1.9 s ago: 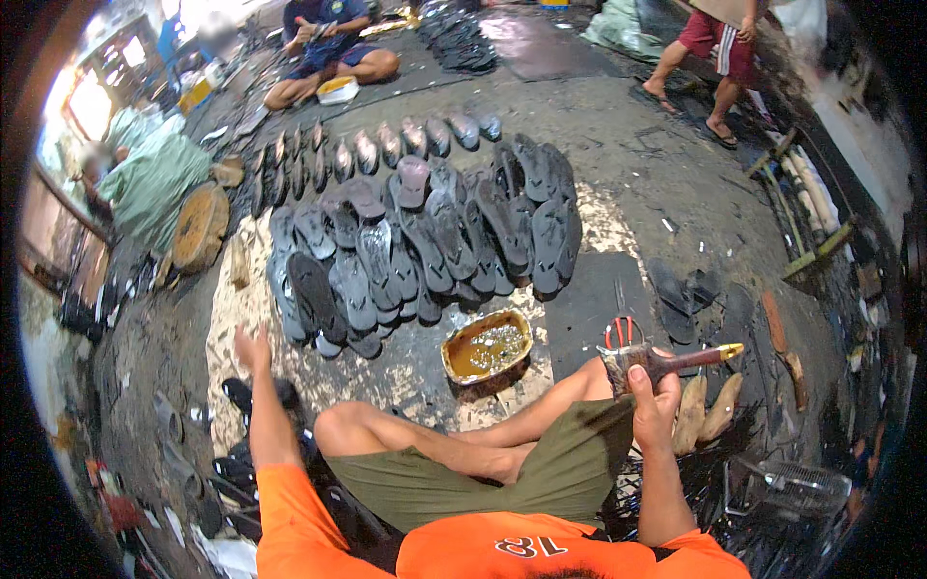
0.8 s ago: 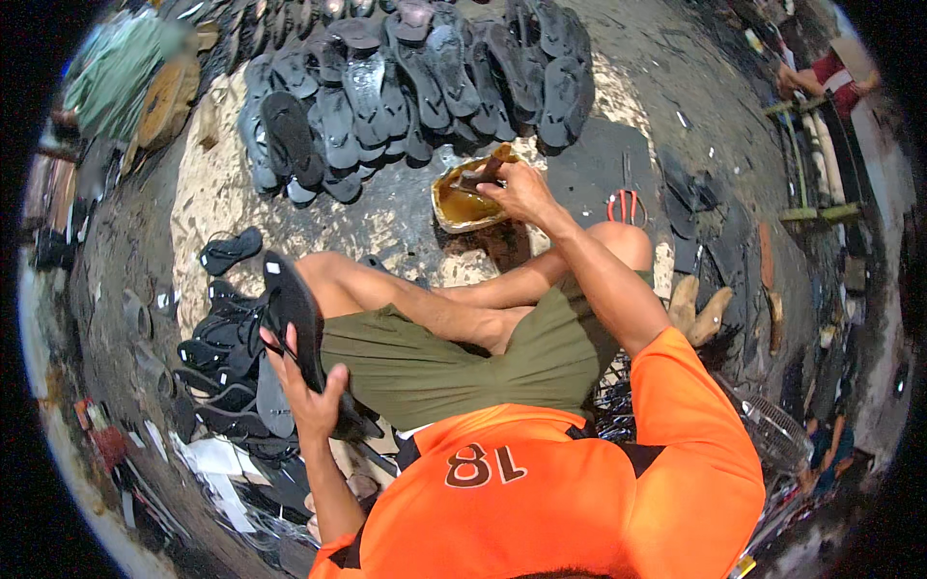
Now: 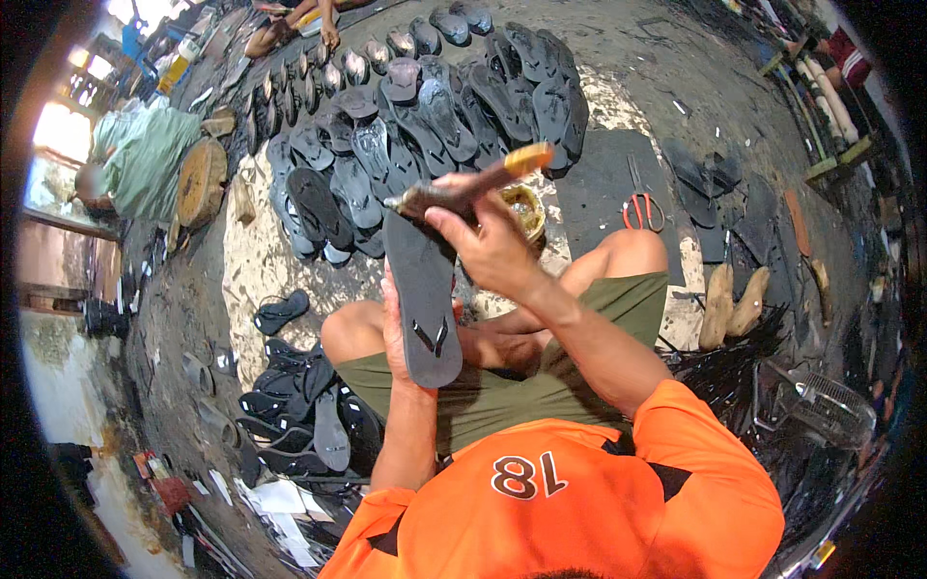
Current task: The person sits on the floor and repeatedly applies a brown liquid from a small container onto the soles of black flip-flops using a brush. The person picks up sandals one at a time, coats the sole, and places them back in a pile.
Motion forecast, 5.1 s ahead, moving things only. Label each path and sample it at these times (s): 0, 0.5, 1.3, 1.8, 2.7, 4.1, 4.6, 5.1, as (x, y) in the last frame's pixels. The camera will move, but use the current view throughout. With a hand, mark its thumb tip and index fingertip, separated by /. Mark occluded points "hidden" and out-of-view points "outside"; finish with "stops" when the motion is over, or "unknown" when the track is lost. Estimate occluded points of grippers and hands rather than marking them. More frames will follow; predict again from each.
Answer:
wooden brush with yellow-tipped handle: (471, 185) (516, 186) (508, 286) (511, 261) (650, 225) (583, 175) (487, 240) (527, 159)
black flip-flop: (423, 297) (423, 292) (421, 248) (445, 234) (316, 130) stops
black flip-flop: hidden hidden hidden hidden hidden (316, 361) (422, 275) (440, 294)
left hand: (377, 284)/(406, 258) (379, 312)/(390, 274) (390, 245)/(405, 214) (411, 230)/(447, 212) (289, 162)/(312, 158) (317, 353)/(300, 331) (386, 281)/(408, 249) (403, 312)/(408, 274)
right hand: (439, 217)/(446, 189) (477, 217)/(483, 191) (481, 309)/(474, 288) (486, 292)/(473, 275) (616, 233)/(620, 210) (581, 196)/(588, 181) (445, 274)/(451, 238) (480, 187)/(485, 166)

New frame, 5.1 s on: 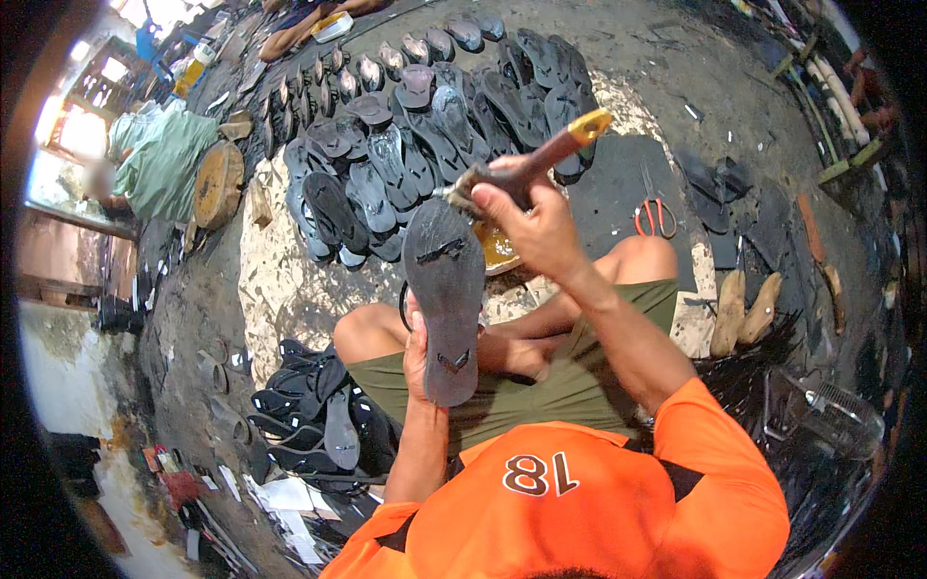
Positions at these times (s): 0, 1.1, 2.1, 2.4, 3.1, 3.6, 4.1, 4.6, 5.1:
wooden brush with yellow-tipped handle: (524, 168) (488, 324) (641, 198) (619, 182) (510, 222) (610, 144) (503, 163) (482, 211) (462, 241)
black flip-flop: (445, 301) (414, 236) hidden hidden hidden hidden hidden hidden hidden
black flip-flop: hidden hidden hidden (256, 445) (319, 358) (356, 314) (444, 300) (413, 294) (444, 266)
left hand: (409, 318)/(413, 281) (374, 241)/(414, 216) (289, 248)/(299, 232) (273, 407)/(278, 422) (337, 381)/(317, 368) (330, 328)/(343, 302) (404, 316)/(410, 281) (374, 305)/(400, 269) (397, 258)/(426, 226)
right hand: (478, 196)/(484, 176) (462, 357)/(460, 330) (621, 197)/(621, 199) (583, 197)/(592, 210) (508, 236)/(514, 219) (576, 152)/(577, 157) (465, 189)/(474, 172) (439, 252)/(444, 222) (441, 288)/(437, 260)

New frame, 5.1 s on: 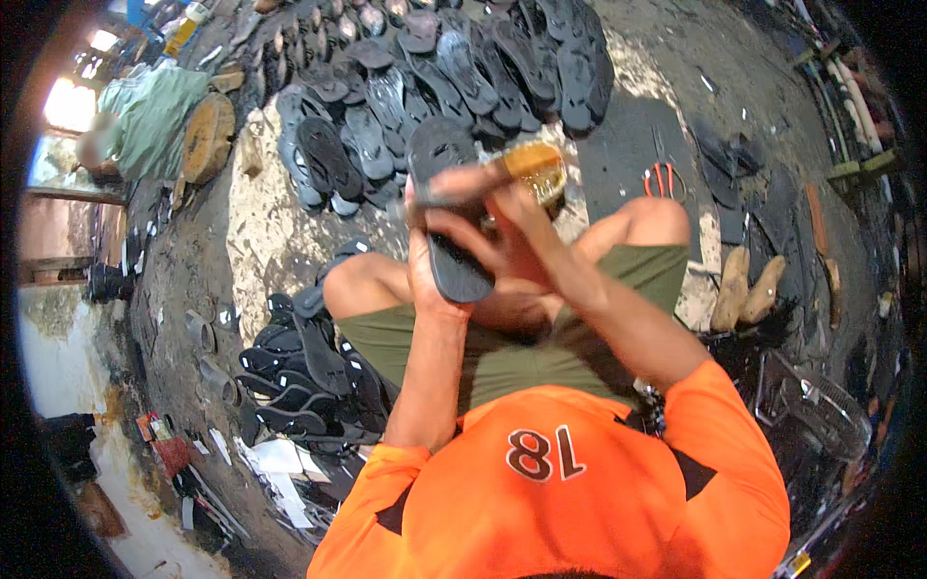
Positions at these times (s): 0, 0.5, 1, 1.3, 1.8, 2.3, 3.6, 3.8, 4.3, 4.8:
wooden brush with yellow-tipped handle: (475, 181) (706, 220) (602, 168) (522, 119) (365, 103) (358, 135) (592, 128) (589, 129) (548, 142) (573, 139)
black flip-flop: (449, 210) (480, 95) (474, 84) (471, 79) (466, 70) stops
black flip-flop: hidden hidden hidden hidden hidden hidden hidden hidden (338, 361) (347, 327)
electric fan with wire cage: (826, 413) (826, 413) (826, 413) (826, 413) (824, 420) (839, 355) stops
left hand: (399, 198)/(434, 164) (453, 86)/(475, 79) (586, 164)/(586, 117) (521, 108)/(516, 106) (364, 90)/(373, 85) (353, 123)/(360, 119) (340, 351)/(314, 339) (330, 372)/(320, 360) (316, 364)/(307, 344) (397, 358)/(358, 369)
right hand: (447, 231)/(446, 201) (662, 221)/(675, 199) (580, 205)/(583, 193) (732, 224)/(753, 217) (864, 430)/(860, 465) (879, 377)/(886, 377) (566, 141)/(570, 141) (560, 148)/(567, 158) (531, 170)/(537, 162) (567, 172)/(562, 150)

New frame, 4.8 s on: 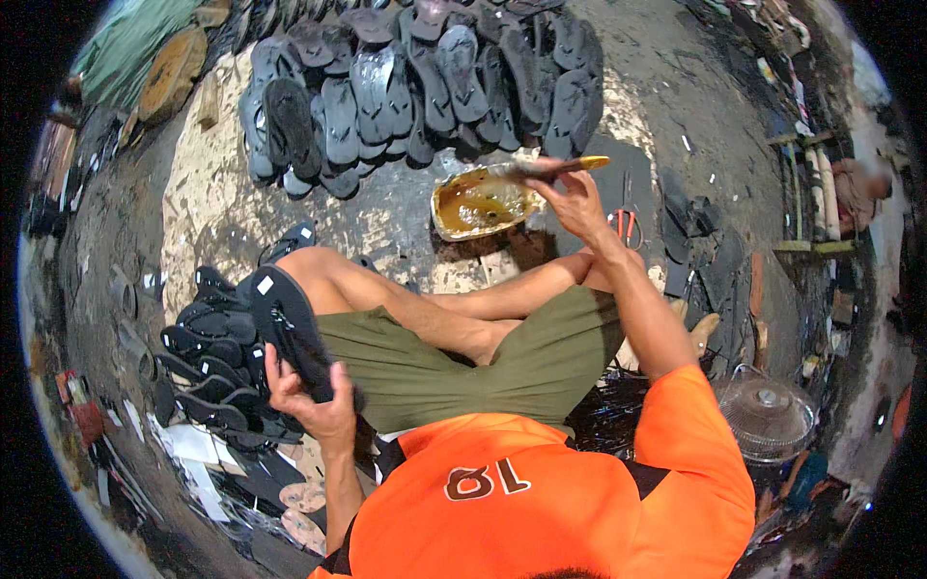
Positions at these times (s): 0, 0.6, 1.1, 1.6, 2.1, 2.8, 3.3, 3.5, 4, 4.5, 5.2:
wooden brush with yellow-tipped handle: (550, 169) (622, 153) (525, 131) (537, 153) (476, 264) (711, 292) (665, 218) (597, 182) (539, 166) (528, 149) (578, 155)
black flip-flop: (295, 336) (297, 259) (409, 266) (394, 264) (389, 192) (554, 80) (561, 76) stops
black flip-flop: hidden hidden hidden hidden hidden hidden hidden hidden (269, 306) (420, 260) (406, 269)
left hand: (337, 368)/(296, 377) (258, 281)/(266, 238) (376, 276)/(396, 230) (357, 278)/(363, 218) (353, 199)/(383, 163) (522, 88)/(536, 96) (244, 240)/(229, 237) (278, 287)/(267, 269) (284, 324)/(260, 294) (380, 258)/(391, 207) (356, 297)/(355, 239)
right hand: (536, 200)/(537, 177) (587, 141)/(574, 133) (464, 163)/(474, 138) (465, 190)/(488, 145) (427, 288)/(431, 256) (681, 286)/(698, 267) (652, 214)/(640, 222) (563, 193)/(565, 184) (526, 179)/(529, 161) (482, 161)/(496, 139) (520, 169)/(528, 140)

